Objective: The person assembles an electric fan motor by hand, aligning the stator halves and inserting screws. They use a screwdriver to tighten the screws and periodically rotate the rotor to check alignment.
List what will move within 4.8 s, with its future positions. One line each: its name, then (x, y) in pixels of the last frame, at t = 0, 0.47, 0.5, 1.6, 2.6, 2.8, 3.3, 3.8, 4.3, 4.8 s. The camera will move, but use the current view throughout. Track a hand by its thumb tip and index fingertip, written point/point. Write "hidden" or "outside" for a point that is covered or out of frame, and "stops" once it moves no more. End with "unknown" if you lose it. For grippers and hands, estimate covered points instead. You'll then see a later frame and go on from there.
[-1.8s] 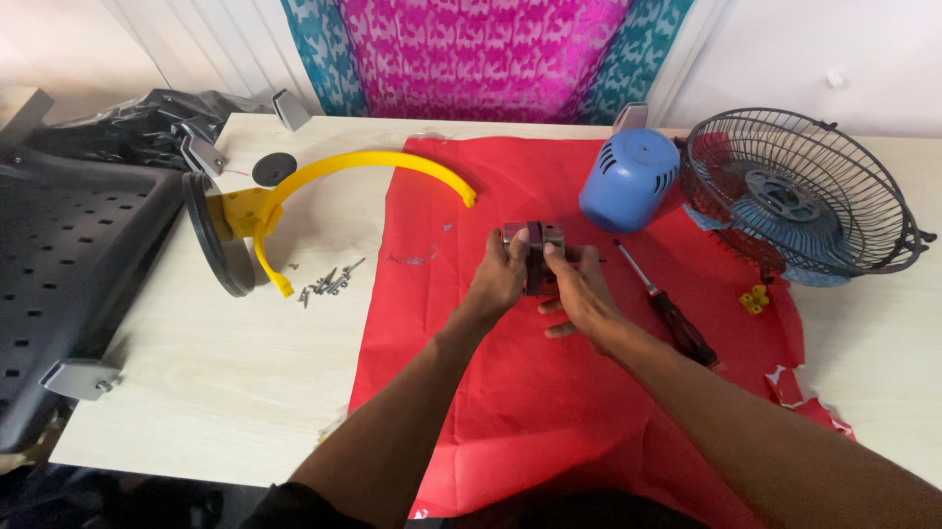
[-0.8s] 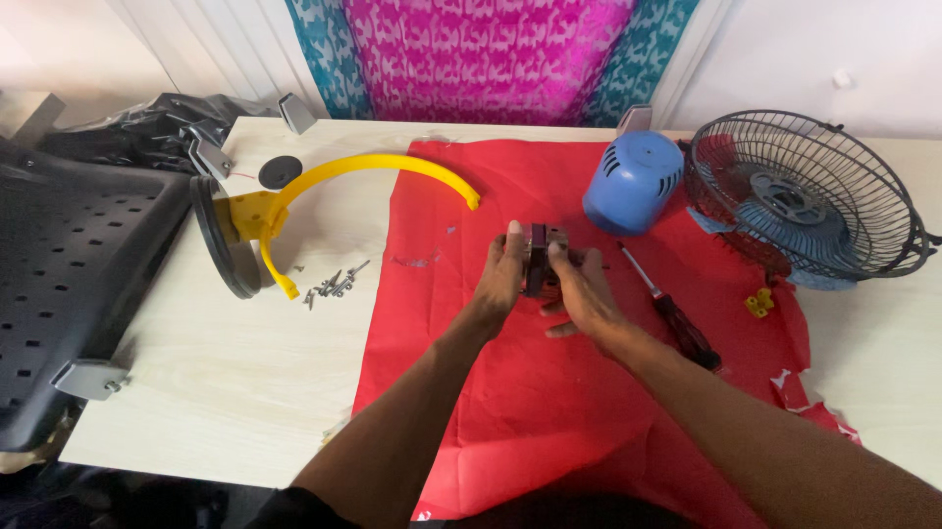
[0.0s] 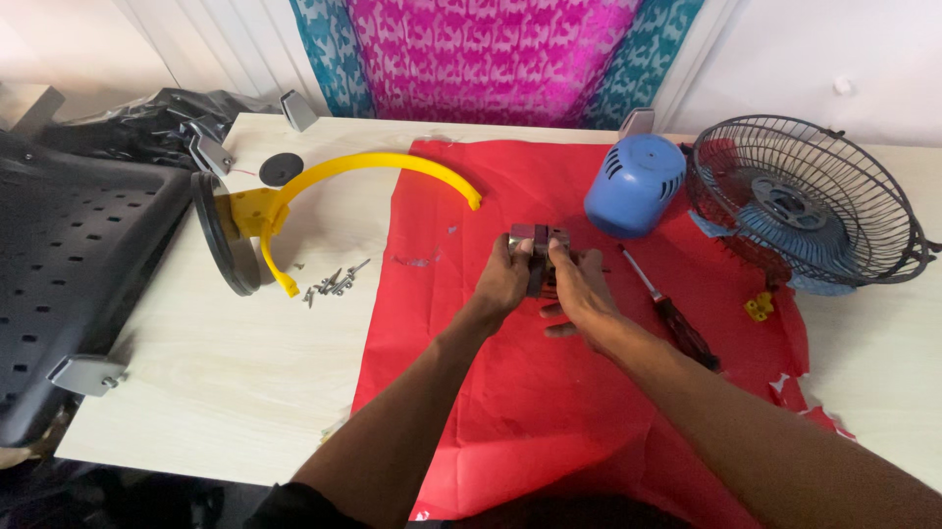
metal fan motor: (539, 259) (537, 258) (537, 259) (535, 271) (544, 245) (540, 241) (532, 237) stops
dark-handled screwdriver: (671, 312) (671, 312) (671, 312) (671, 312) (607, 295) (596, 293) (596, 289) (624, 293) (641, 277) (642, 264)
left hand: (526, 240)/(527, 240) (521, 234)/(527, 241) (523, 233)/(529, 242) (539, 286)/(509, 246) (555, 215)/(535, 241) (550, 222)/(541, 251) (553, 261)/(525, 239) (518, 252)/(514, 247) stops
right hand: (555, 242)/(569, 260) (554, 243)/(564, 259) (552, 245)/(564, 259) (598, 286)/(602, 277) (596, 266)/(586, 267) (586, 266)/(577, 265) (586, 262)/(576, 262) (579, 266)/(585, 266) (587, 270)/(584, 261) (588, 263)/(584, 258)

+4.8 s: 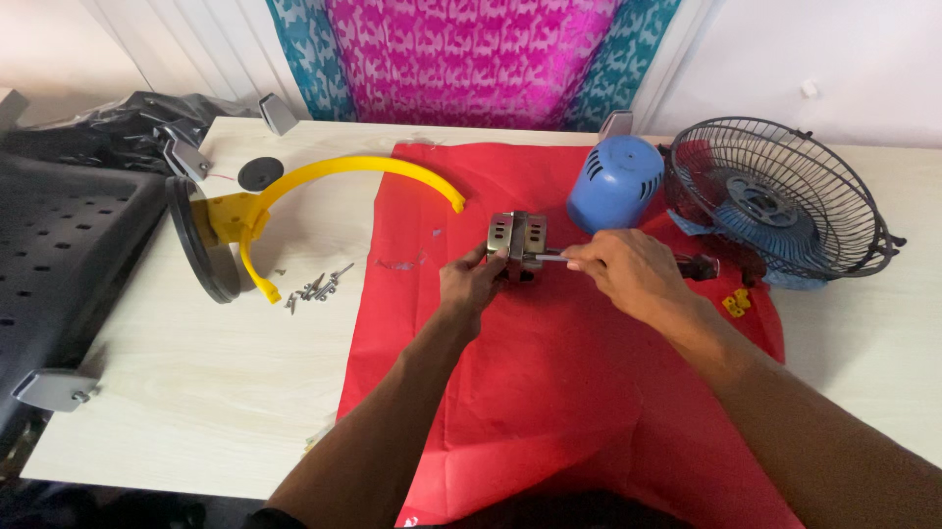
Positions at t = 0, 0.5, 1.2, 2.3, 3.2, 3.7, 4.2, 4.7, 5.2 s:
metal fan motor: (517, 244) (515, 245) (518, 247) (520, 246) (519, 244) (515, 250) (515, 265) (511, 273) (506, 277)
dark-handled screwdriver: (626, 263) (624, 265) (613, 286) (622, 285) (617, 304) (600, 314) (600, 329) stops
left hand: (503, 251)/(500, 242) (501, 251)/(499, 242) (500, 249)/(501, 239) (500, 249)/(503, 245) (491, 220)/(488, 225) (505, 239)/(504, 229) (497, 272)/(496, 236) (492, 296)/(491, 254) (487, 305)/(486, 271)
right hand: (572, 262)/(568, 258) (574, 262)/(569, 261) (551, 266)/(550, 285) (547, 265)/(549, 271) (559, 238)/(550, 271) (546, 245)/(546, 279) (544, 270)/(541, 297) (542, 292)/(558, 320) (535, 304)/(543, 317)

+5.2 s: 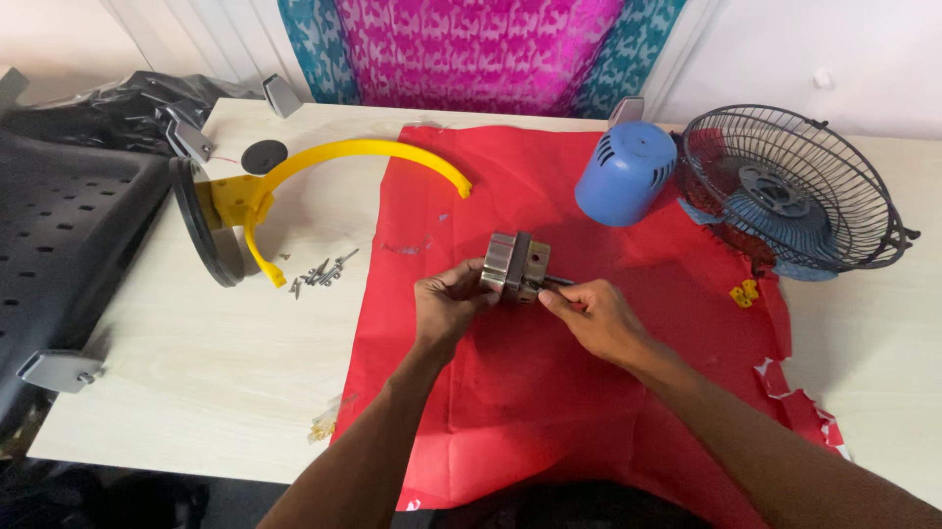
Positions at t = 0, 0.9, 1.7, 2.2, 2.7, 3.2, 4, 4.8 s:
dark-handled screwdriver: (606, 326) (623, 312) (625, 305) (626, 305) (617, 313) (613, 321) (625, 318) (610, 337)
left hand: (496, 295)/(495, 261) (500, 272)/(496, 251) (500, 270)/(497, 250) (500, 270)/(497, 253) (501, 273)/(494, 251) (496, 271)/(493, 247) stops
right hand: (544, 296)/(552, 309) (546, 297)/(545, 291) (545, 292)/(544, 286) (545, 294)/(545, 291) (545, 289)/(561, 314) (534, 293)/(546, 308) (534, 292)/(546, 300) (535, 284)/(540, 310)

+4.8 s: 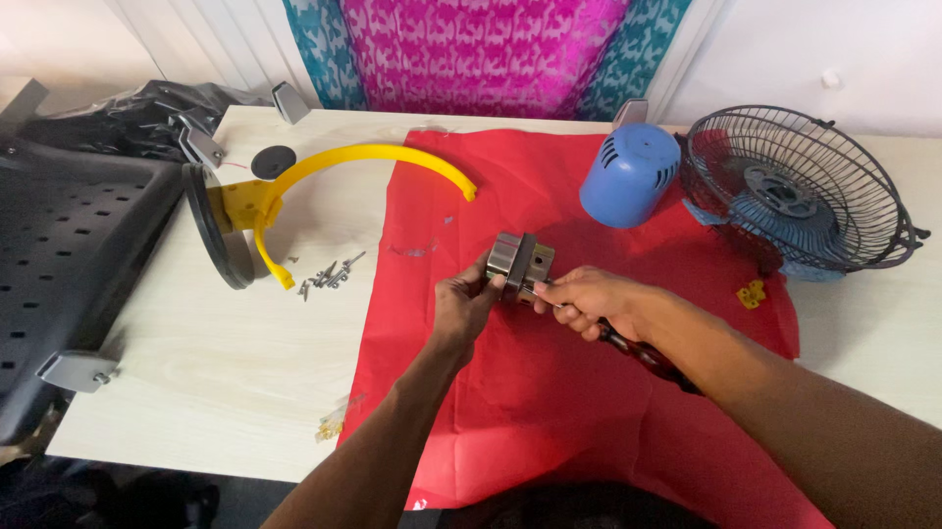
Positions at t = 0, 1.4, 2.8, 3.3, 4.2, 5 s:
dark-handled screwdriver: (615, 338) (626, 333) (636, 310) stops
left hand: (500, 280)/(498, 252) (524, 256)/(514, 251) (430, 268)/(422, 260) (345, 286)/(346, 284) (350, 279)/(345, 276) (342, 285)/(349, 277)
right hand: (540, 285)/(545, 312) (537, 288)/(541, 288) (608, 253)/(602, 235) (599, 281)/(596, 256) (600, 291)/(601, 254) (602, 290)/(603, 252)

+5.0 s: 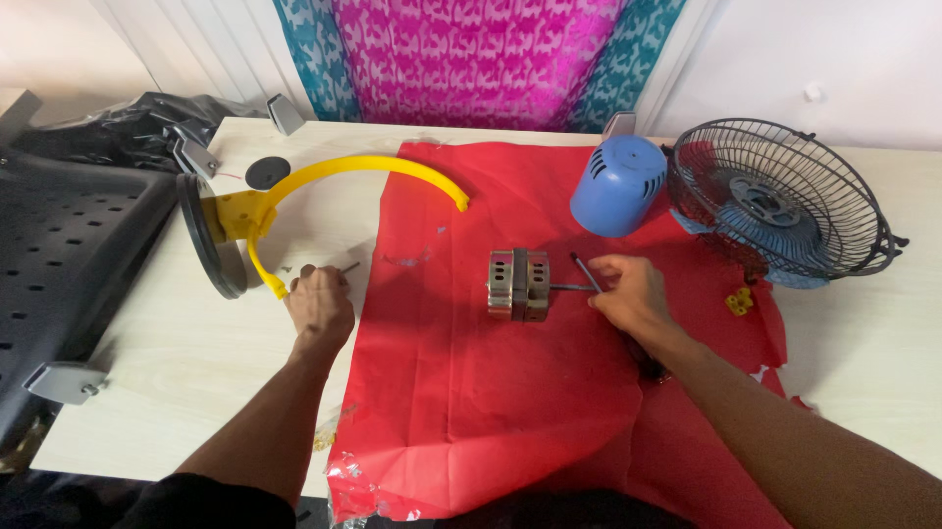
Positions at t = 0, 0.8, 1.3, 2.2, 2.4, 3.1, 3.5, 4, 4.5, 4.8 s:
long metal screw: hidden hidden hidden (495, 285) (492, 281) (523, 263) (511, 269) (508, 292) (521, 314) (537, 295)
left hand: (334, 294)/(341, 286) (336, 289)/(343, 286) (404, 252)/(405, 253) (489, 281)/(499, 290) (481, 273)/(488, 281) (456, 261)/(443, 254) (503, 268)/(511, 274) (503, 284)/(508, 281) (520, 316)/(521, 315) (496, 296)/(502, 303)
right hand: (593, 300)/(593, 262) (592, 297)/(593, 260) (587, 242)/(586, 216) (501, 287)/(501, 279) (506, 280)/(508, 273) (537, 262)/(536, 261) (515, 273)/(516, 266) (500, 303)/(510, 278) (525, 327)/(517, 310) (547, 293)/(541, 281)

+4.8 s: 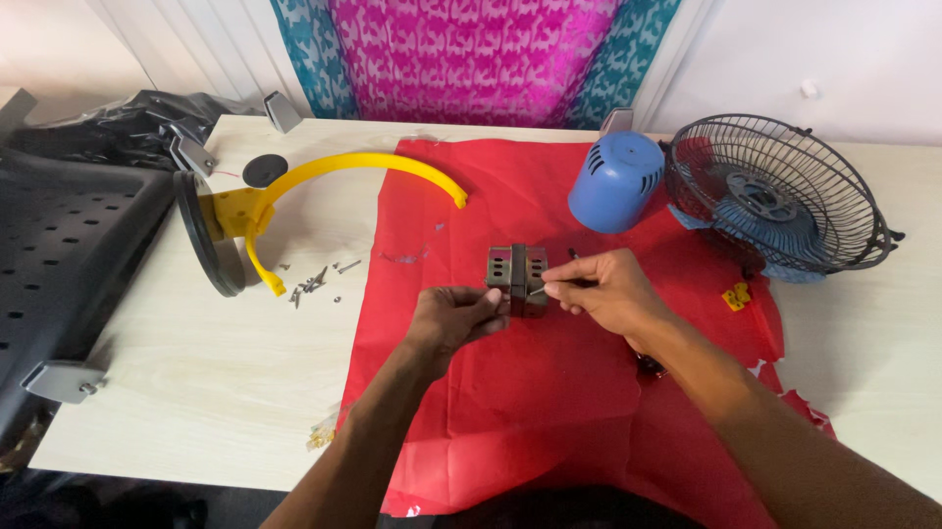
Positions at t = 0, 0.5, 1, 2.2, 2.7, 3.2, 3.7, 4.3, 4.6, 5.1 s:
left hand: (496, 293)/(502, 300) (466, 303)/(469, 291) (470, 289)/(460, 282) (504, 301)/(496, 288) (501, 295)/(495, 285) (500, 300)/(502, 289) (501, 297)/(501, 286) (504, 301)/(489, 276) stops
right hand: (547, 289)/(541, 278) (548, 295)/(549, 289) (540, 299)/(540, 293) (536, 298)/(542, 292) (535, 297)/(539, 292) stops

